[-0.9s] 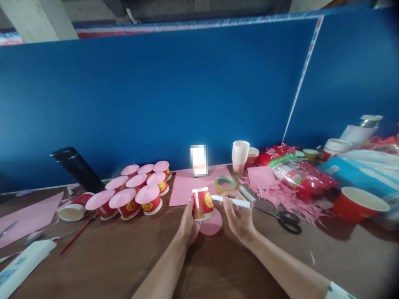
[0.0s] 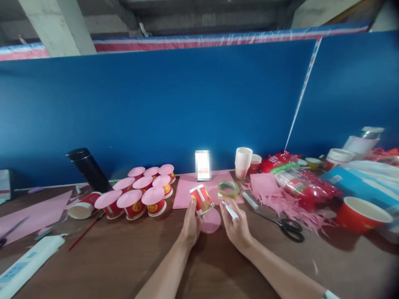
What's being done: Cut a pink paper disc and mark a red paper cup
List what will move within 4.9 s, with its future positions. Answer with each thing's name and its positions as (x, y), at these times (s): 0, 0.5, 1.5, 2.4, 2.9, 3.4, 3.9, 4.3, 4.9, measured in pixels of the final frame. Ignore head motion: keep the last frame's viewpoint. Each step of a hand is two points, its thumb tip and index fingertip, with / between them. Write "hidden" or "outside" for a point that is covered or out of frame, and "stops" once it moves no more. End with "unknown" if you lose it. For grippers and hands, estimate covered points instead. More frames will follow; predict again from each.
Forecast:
left hand: (195, 199)/(203, 196) (199, 201)/(205, 198) (206, 205)/(205, 197) stops

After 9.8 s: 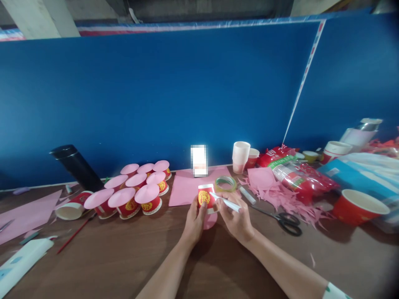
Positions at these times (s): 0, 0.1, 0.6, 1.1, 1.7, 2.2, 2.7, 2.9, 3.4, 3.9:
red paper cup with gold emblem: (207, 198) (207, 198) (207, 198) (206, 198) (206, 198) (199, 195) (196, 193) stops
white marker pen: (227, 203) (227, 203) (226, 203) (224, 205) (227, 203) (227, 203) (221, 209) stops
left hand: (205, 202)/(207, 194) (205, 203)/(207, 194) (205, 202)/(207, 194) (205, 202)/(207, 195) (205, 202)/(206, 193) (192, 198)/(199, 193) (187, 196)/(195, 189) (187, 196)/(194, 189) (201, 203)/(196, 189) (199, 204)/(192, 190)
right hand: (221, 200)/(216, 198) (221, 200)/(216, 198) (221, 201)/(216, 201) (219, 203)/(215, 203) (221, 200)/(217, 201) (221, 200)/(218, 192) (216, 206)/(209, 198) stops

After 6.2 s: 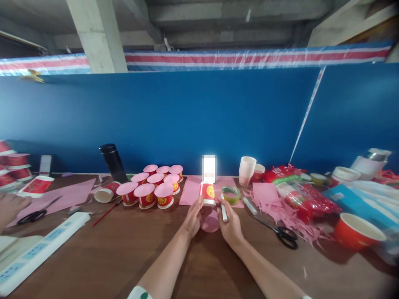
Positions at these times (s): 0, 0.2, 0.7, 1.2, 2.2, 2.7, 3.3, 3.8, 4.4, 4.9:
white marker pen: (223, 210) (230, 207) (231, 207) (224, 209) stops
left hand: (202, 201)/(206, 198) (194, 196)/(200, 195) (195, 197)/(202, 196) (199, 197)/(207, 192) (201, 198)/(207, 191) (201, 198)/(207, 193) (201, 198)/(207, 193) (202, 198)/(208, 193) (201, 199)/(208, 193) (205, 202)/(208, 198)

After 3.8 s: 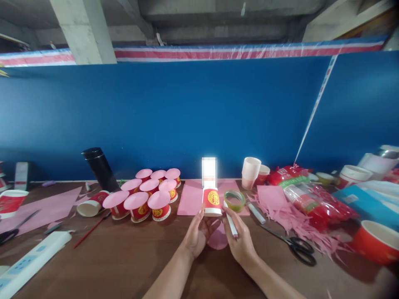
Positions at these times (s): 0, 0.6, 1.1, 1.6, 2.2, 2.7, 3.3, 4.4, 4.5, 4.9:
left hand: (203, 209)/(210, 202) (203, 211)/(210, 202) (208, 215)/(211, 209) (210, 215)/(211, 204) (207, 213)/(212, 205) (209, 214)/(213, 207) (209, 215)/(213, 207) (198, 209)/(211, 203) stops

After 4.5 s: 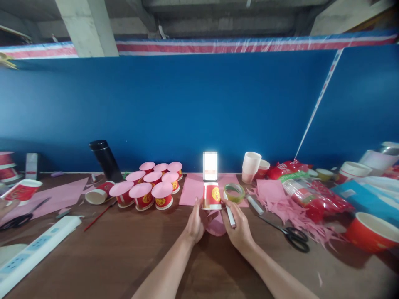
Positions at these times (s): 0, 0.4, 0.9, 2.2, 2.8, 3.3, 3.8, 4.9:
left hand: (198, 198)/(210, 193) (201, 199)/(213, 195) (196, 197)/(211, 194) (197, 198)/(208, 203) stops
right hand: (224, 211)/(222, 200) (225, 211)/(222, 199) (224, 212)/(220, 200) (223, 219)/(217, 215) stops

